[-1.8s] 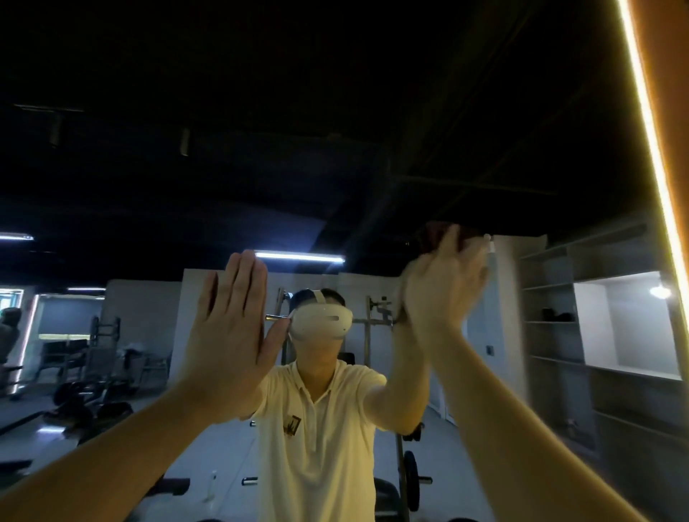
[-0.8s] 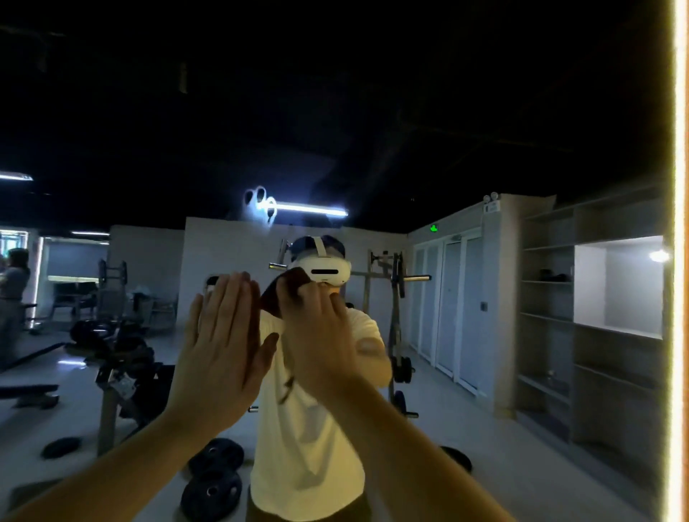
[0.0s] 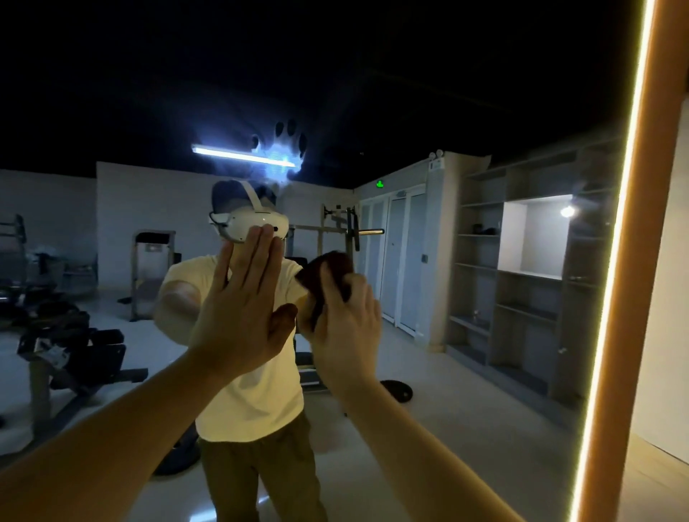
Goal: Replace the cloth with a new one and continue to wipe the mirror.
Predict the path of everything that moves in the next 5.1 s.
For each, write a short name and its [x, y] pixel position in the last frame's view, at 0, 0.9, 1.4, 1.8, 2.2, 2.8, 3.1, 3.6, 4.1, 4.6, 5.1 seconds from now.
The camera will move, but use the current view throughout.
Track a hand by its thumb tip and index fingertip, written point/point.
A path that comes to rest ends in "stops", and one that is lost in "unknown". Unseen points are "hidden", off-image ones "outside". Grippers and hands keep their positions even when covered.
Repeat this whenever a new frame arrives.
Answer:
dark maroon cloth: [326, 277] [324, 377] [455, 364] [298, 427] [419, 433] [431, 403] [326, 376] [401, 268] [300, 240] [268, 184] [362, 89]
left hand: [295, 297]/[273, 239] [297, 316]/[260, 259] [296, 432]/[243, 367] [270, 466]/[232, 383] [272, 463]/[234, 382] [273, 465]/[232, 381] [272, 463]/[232, 382] [204, 409]/[205, 338] [205, 206]/[178, 137] [209, 179]/[178, 109] [209, 180]/[179, 110]
right hand: [309, 307]/[326, 269] [342, 411]/[322, 381] [449, 382]/[461, 358] [285, 463]/[293, 434] [417, 455]/[427, 435] [435, 425]/[439, 408] [313, 403]/[322, 377] [402, 289]/[407, 254] [308, 263]/[295, 237] [255, 212]/[260, 184] [345, 113]/[359, 86]

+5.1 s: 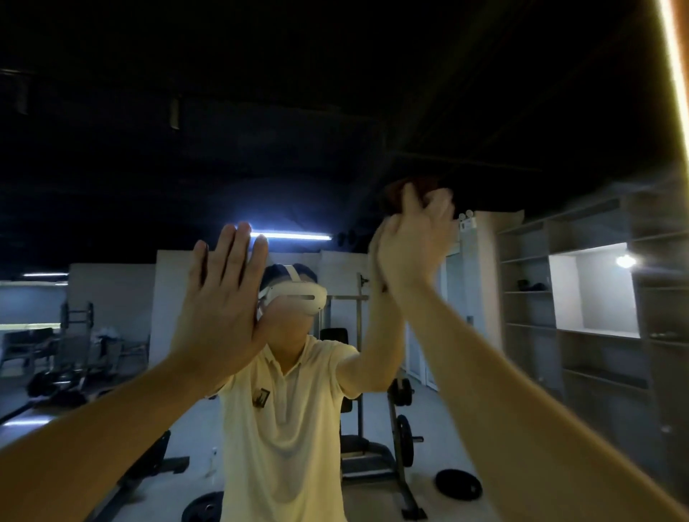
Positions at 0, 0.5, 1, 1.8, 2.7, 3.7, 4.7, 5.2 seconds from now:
dark maroon cloth: [412, 197] [401, 154] [309, 257] [310, 151] [219, 244] [386, 268] [251, 395] [418, 427]
left hand: [279, 295]/[255, 238] [280, 294]/[253, 240] [243, 289]/[228, 232] [205, 308]/[175, 249] [206, 307]/[173, 247] [186, 402]/[164, 337] [181, 415]/[150, 355] outside/[121, 451]
right hand: [399, 219]/[409, 193] [398, 172]/[402, 139] [328, 292]/[302, 254] [309, 173]/[299, 132] [226, 272]/[211, 231] [377, 285]/[385, 252] [230, 447]/[252, 393] [416, 458]/[431, 418]

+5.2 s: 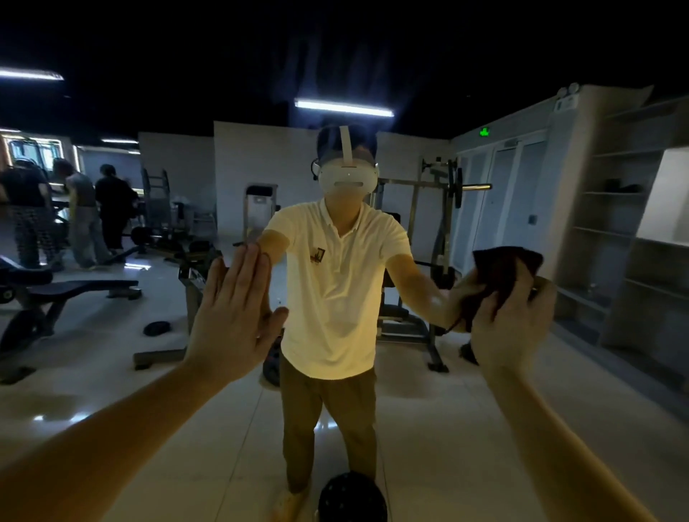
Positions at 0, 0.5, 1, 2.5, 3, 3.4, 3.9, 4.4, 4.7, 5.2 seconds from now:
dark maroon cloth: [504, 271] [321, 350] [403, 370] [357, 289] [408, 153] [270, 151] [295, 29] outside [248, 109] [242, 64]
left hand: [284, 306]/[258, 252] [296, 326]/[261, 255] [295, 323]/[260, 255] [285, 338]/[258, 255] [223, 217]/[219, 156] [218, 110]/[175, 31] [229, 121]/[180, 37] [230, 128]/[180, 43] [233, 133]/[182, 44] [231, 136]/[184, 53]
right hand: [497, 295]/[519, 266] [323, 370]/[323, 355] [391, 386]/[408, 368] [355, 312]/[358, 287] [408, 168]/[421, 137] [269, 194]/[267, 148] [291, 61]/[300, 20] outside [253, 146]/[242, 106] [244, 106]/[241, 56]

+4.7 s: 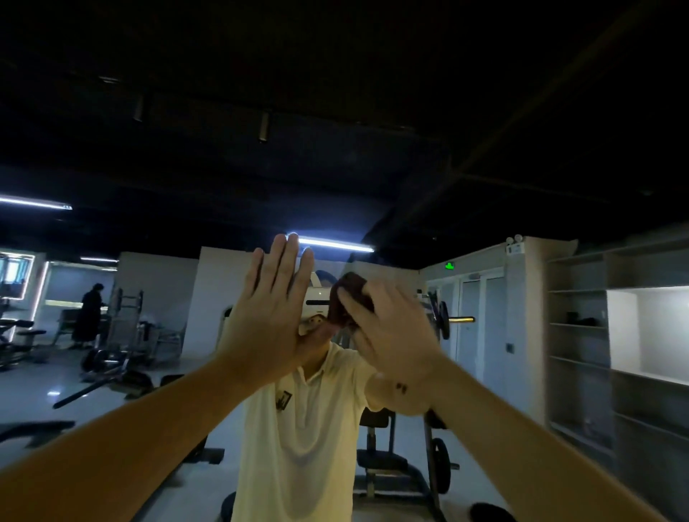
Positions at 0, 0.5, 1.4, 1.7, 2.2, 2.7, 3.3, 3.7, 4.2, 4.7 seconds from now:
dark maroon cloth: [349, 298] [349, 265] [321, 262] [349, 177] [428, 219] [346, 228] [312, 165] [390, 194] [392, 224] [226, 266]
left hand: [336, 321]/[303, 250] [333, 322]/[302, 255] [227, 336]/[203, 275] [226, 338]/[204, 276] [229, 337]/[206, 276] [224, 336]/[203, 276] [225, 336]/[203, 275] [228, 337]/[206, 278] stops
right hand: [350, 330]/[343, 296] [345, 296]/[349, 258] [334, 283]/[317, 250] [336, 194]/[350, 163] [421, 234]/[436, 203] [348, 250]/[342, 220] [312, 186]/[313, 140] [373, 212]/[391, 187] [387, 247]/[387, 215] [204, 292]/[213, 265]

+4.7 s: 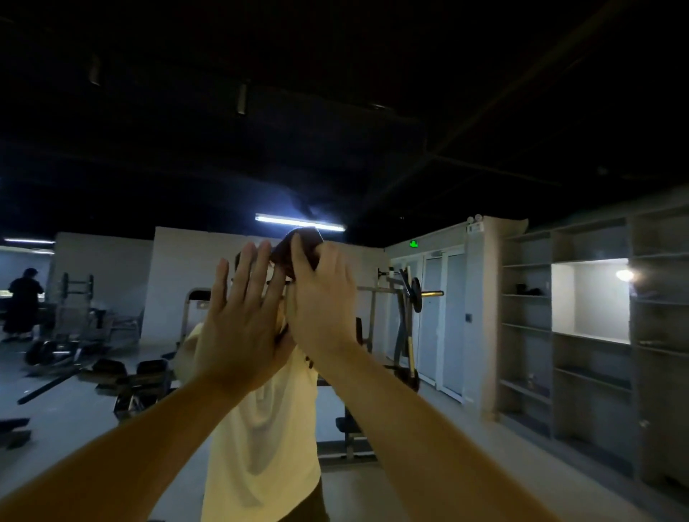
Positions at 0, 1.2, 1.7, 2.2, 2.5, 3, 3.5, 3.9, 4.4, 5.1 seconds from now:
dark maroon cloth: [299, 246] [468, 321] [420, 384] [364, 411] [334, 470] [341, 496] outside outside [314, 341] [337, 225]
left hand: [305, 313]/[282, 256] [290, 310]/[274, 257] [294, 418]/[260, 367] [293, 417]/[261, 366] [276, 432]/[263, 377] outside/[229, 493] outside/[225, 493] outside/[223, 495] [162, 452]/[155, 382] [189, 271]/[167, 215]
right hand: [282, 271]/[286, 245] [440, 331]/[455, 304] [409, 401]/[408, 408] [360, 422]/[365, 407] [331, 488]/[330, 485] outside/[354, 492] outside outside [312, 367]/[325, 327] [348, 238]/[358, 198]

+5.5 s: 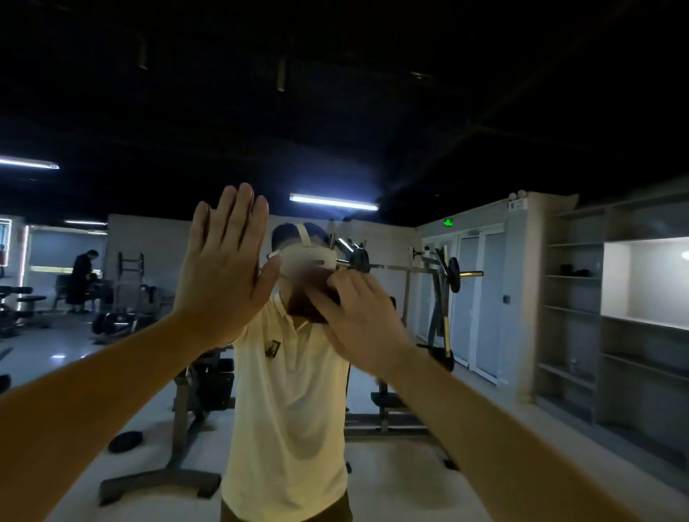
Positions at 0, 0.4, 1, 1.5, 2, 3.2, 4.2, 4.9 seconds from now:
dark maroon cloth: [314, 291] [405, 157] [398, 122] [380, 144] [284, 171] [229, 178] [351, 243] [285, 337]
left hand: [278, 252]/[255, 198] [277, 252]/[255, 198] [225, 240]/[195, 177] [223, 241]/[194, 180] [224, 243]/[195, 182] [222, 243]/[196, 183] [225, 245]/[195, 183] [232, 373]/[205, 310]
right hand: [316, 318]/[307, 284] [390, 180]/[413, 145] [383, 135]/[406, 114] [375, 161]/[389, 131] [287, 197]/[288, 158] [230, 208]/[235, 166] [337, 249]/[345, 258] [300, 364]/[288, 335]

